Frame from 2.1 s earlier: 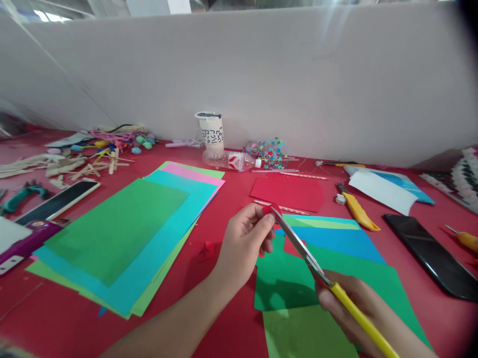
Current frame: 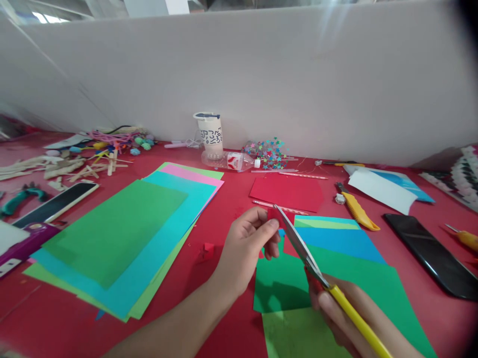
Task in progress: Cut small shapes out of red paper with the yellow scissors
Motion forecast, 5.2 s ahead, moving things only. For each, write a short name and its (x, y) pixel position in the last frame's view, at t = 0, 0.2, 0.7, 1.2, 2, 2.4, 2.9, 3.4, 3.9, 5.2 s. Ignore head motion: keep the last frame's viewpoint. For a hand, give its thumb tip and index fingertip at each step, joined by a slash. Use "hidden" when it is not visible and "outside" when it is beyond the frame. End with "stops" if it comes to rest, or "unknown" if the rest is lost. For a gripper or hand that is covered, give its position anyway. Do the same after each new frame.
left hand: (279, 220)/(275, 232) (279, 220)/(276, 233) (278, 219)/(275, 231) (273, 216)/(271, 226) (271, 213)/(270, 222) (272, 215)/(271, 226) (271, 216)/(269, 226) (272, 215)/(271, 225) (271, 213)/(269, 221) (272, 214)/(269, 222)
right hand: (316, 290)/(326, 320) (318, 290)/(325, 319) (312, 289)/(325, 316) (313, 287)/(329, 314) (313, 294)/(329, 319) (319, 299)/(327, 324) (320, 298)/(337, 320) (320, 294)/(330, 320) (319, 298)/(329, 323) (316, 294)/(326, 318)

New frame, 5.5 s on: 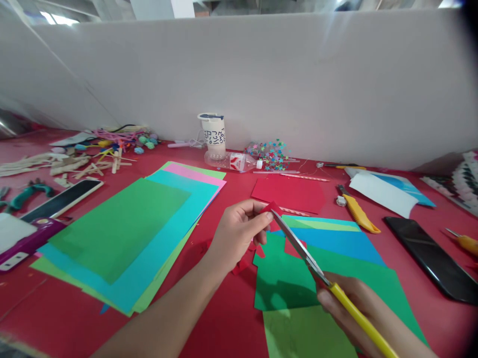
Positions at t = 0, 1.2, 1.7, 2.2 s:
left hand: (274, 213)/(271, 221) (279, 219)/(275, 229) (283, 221)/(277, 235) (282, 221)/(277, 234)
right hand: (318, 289)/(322, 316) (325, 297)/(337, 321) (319, 290)/(322, 317) (320, 290)/(329, 320)

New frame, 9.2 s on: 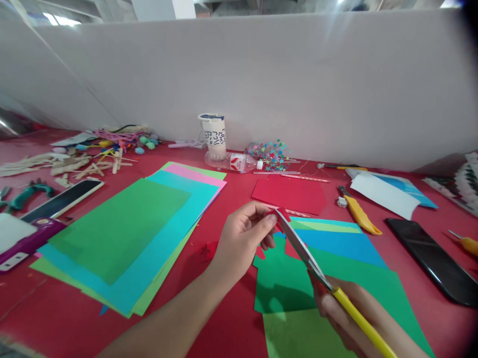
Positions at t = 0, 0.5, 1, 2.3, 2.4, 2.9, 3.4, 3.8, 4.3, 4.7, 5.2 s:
yellow-handled scissors: (321, 277) (320, 277) (321, 277) (335, 273) (333, 276) (346, 268) (338, 271) (324, 282) stops
small red paper piece: (277, 215) (276, 215) (276, 216) (315, 294) (316, 296) (318, 277) (298, 241) (278, 214) stops
left hand: (276, 215)/(275, 222) (276, 216)/(274, 222) (275, 215)/(274, 222) (312, 304)/(313, 309) (311, 305)/(313, 310) (318, 281)/(313, 281) (296, 241)/(291, 244) (276, 221)/(275, 222) (280, 221)/(278, 224) stops

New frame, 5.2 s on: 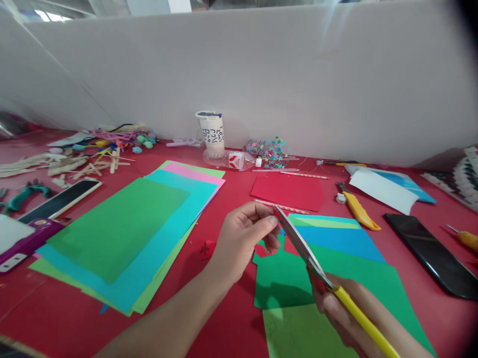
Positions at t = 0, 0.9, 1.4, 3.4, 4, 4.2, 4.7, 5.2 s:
yellow-handled scissors: (323, 276) (318, 275) (322, 275) (318, 278) (329, 259) stops
small red paper piece: (276, 214) (273, 215) (276, 217) (284, 226) (239, 217) (239, 218) (242, 215) (242, 215)
left hand: (278, 219)/(276, 224) (274, 216)/(274, 222) (279, 220)/(278, 226) (282, 223)/(281, 232) (240, 218)/(240, 224) (235, 216)/(237, 220) (273, 256)/(279, 253) (235, 247)/(241, 253)
right hand: (321, 295)/(326, 317) (319, 294)/(331, 317) (324, 297)/(337, 318) (311, 287)/(318, 313) (312, 265)/(328, 287) (307, 269)/(330, 287) (311, 262)/(332, 281) (311, 264)/(332, 283)

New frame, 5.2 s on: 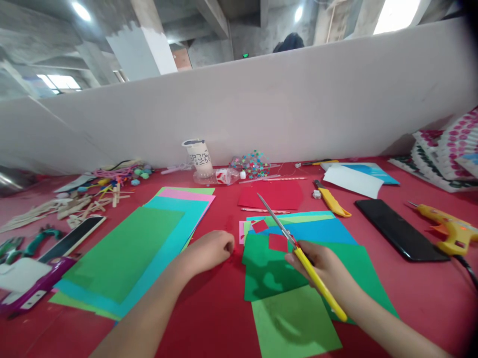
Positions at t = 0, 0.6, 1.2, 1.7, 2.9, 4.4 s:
yellow-handled scissors: (297, 249) (302, 236) (301, 236) (312, 233) (290, 262) (287, 261)
small red paper square: (259, 226) (261, 225) (269, 223) (284, 240) (244, 218) (245, 220)
left hand: (225, 252)/(231, 257) (260, 232)/(262, 224) (264, 229)/(266, 230) (282, 249)/(281, 235) (244, 223)/(245, 231) (245, 225)/(248, 232)
right hand: (283, 254)/(302, 267) (290, 239)/(303, 255) (285, 239)/(297, 254) (297, 246)/(309, 257) (279, 280)/(293, 288) (279, 271)/(296, 293)

